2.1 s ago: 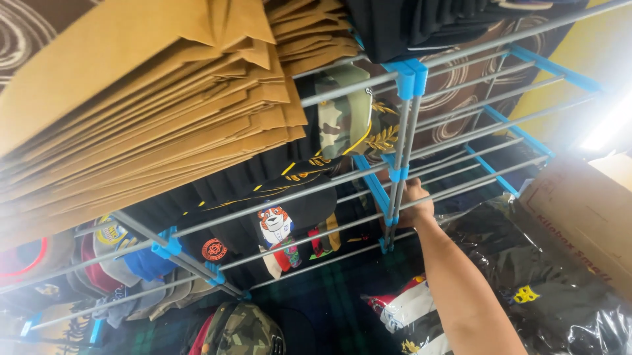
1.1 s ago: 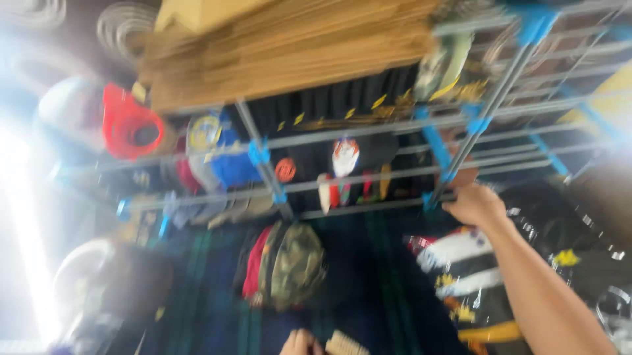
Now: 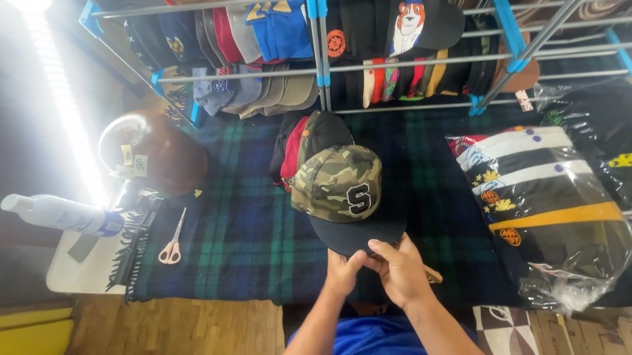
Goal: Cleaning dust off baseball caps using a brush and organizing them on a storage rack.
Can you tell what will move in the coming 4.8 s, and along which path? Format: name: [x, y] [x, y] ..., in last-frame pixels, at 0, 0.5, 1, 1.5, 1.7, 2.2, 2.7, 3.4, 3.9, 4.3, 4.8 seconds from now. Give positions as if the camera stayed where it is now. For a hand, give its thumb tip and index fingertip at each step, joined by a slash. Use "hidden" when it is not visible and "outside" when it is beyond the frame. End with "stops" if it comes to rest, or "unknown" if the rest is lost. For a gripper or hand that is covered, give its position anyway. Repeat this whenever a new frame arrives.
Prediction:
camouflage cap with black brim and S logo: [346, 195] [335, 196] [360, 198] [384, 195] [366, 198] [381, 218] [364, 219] [355, 214] [348, 216] [351, 221] [353, 209]
wooden brush: [432, 274] [401, 238] [435, 224] [375, 233] [386, 268] [422, 245] [457, 204] [446, 180] [448, 199] [436, 231] [393, 291]
left hand: [363, 251]/[367, 233] [303, 231]/[322, 208] [315, 227]/[344, 204] [334, 244]/[389, 218] [307, 234]/[375, 223] [316, 237]/[364, 220] [309, 243]/[355, 211] [322, 260]/[357, 224] [289, 244]/[336, 213] [294, 241]/[338, 214] [294, 236]/[337, 210]
right hand: [371, 242]/[377, 226] [411, 254]/[410, 236] [449, 230]/[444, 218] [391, 259]/[378, 234] [405, 285]/[391, 261] [445, 249]/[431, 245] [469, 223]/[469, 206] [466, 198]/[457, 174] [462, 221]/[460, 198] [452, 251]/[450, 229] [418, 305]/[400, 296]

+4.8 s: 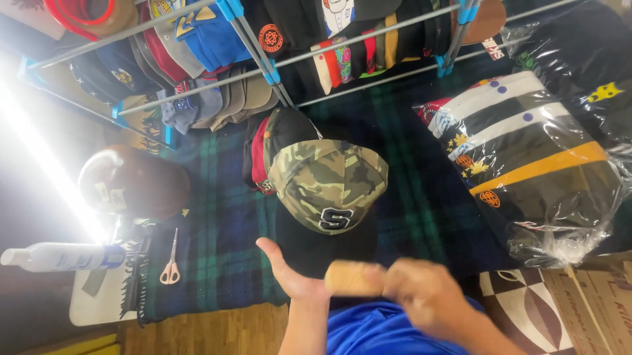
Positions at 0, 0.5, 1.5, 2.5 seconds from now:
camouflage cap with black brim and S logo: [329, 200] [326, 191] [326, 171] [524, 63]
wooden brush: [363, 279] [329, 260] [404, 217] hidden
left hand: [260, 241]/[301, 207] [270, 251]/[321, 259] [319, 219]/[319, 195] [399, 182]/[394, 173]
right hand: [393, 288]/[372, 282] [354, 276]/[336, 251] [391, 257]/[390, 217] [548, 109]/[586, 140]

